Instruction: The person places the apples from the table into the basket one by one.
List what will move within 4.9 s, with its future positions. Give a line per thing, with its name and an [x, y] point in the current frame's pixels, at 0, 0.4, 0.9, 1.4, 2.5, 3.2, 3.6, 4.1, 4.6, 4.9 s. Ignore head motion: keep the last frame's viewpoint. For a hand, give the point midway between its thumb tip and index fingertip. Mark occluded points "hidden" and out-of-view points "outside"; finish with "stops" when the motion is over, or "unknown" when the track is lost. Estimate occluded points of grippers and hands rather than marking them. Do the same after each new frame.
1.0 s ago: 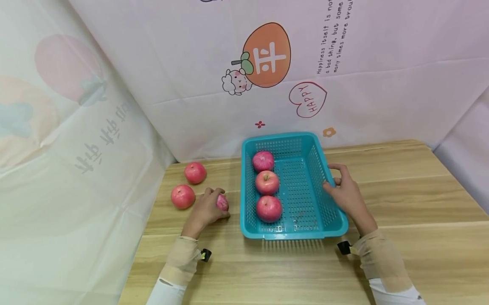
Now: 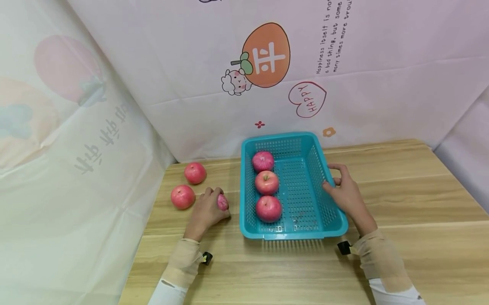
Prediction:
pink streaked apple: [221, 202] [221, 203] [219, 200] [218, 196] [224, 185] [231, 179] [235, 177] [238, 176] [241, 173] [244, 171]
left hand: [230, 204] [231, 203] [230, 200] [229, 197] [236, 185] [243, 179] [247, 178] [251, 174] [253, 174] [257, 171]

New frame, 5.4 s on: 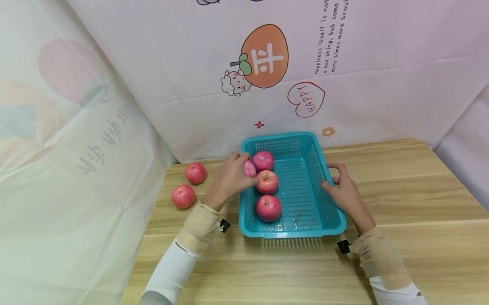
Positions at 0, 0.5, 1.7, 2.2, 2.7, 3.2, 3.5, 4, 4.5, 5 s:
pink streaked apple: [248, 169] [256, 168] [267, 163] [274, 159] [278, 157] [283, 152] [287, 149] [291, 148] [293, 147] [297, 148]
left hand: [260, 170] [268, 166] [279, 162] [286, 159] [290, 157] [295, 152] [298, 148] [302, 146] [304, 145] [308, 146]

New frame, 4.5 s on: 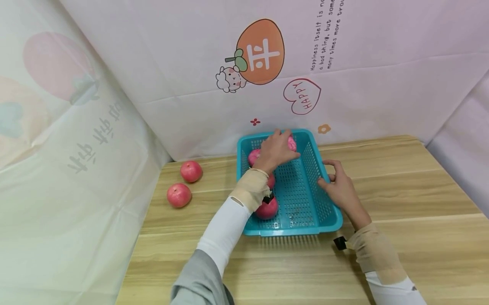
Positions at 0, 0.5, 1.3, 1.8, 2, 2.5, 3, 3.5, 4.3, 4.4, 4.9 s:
pink streaked apple: [290, 145] [293, 146] [295, 148] [292, 149] [294, 150] [295, 153] [296, 155] [297, 158] [296, 159] [296, 159] [291, 160]
left hand: [301, 143] [304, 144] [304, 147] [301, 147] [302, 148] [303, 150] [303, 153] stops

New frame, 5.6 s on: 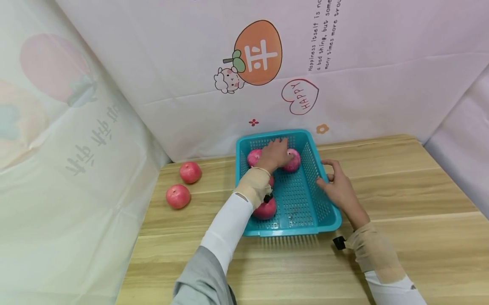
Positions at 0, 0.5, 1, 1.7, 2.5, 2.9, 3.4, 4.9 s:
left hand: [296, 146] [289, 151] [286, 151] [276, 153] [271, 155] [269, 155] [263, 152] [244, 160]

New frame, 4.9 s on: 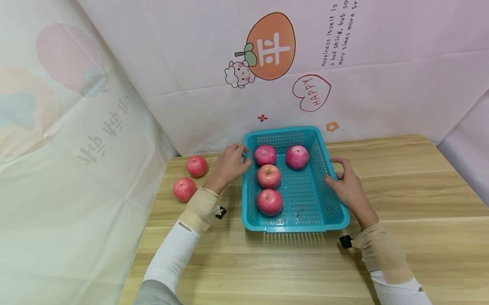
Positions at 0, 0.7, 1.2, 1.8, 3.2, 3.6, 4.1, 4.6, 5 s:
left hand: [253, 156] [243, 158] [234, 161] [223, 163] [202, 173] [199, 174] [198, 178] [199, 181] [199, 183]

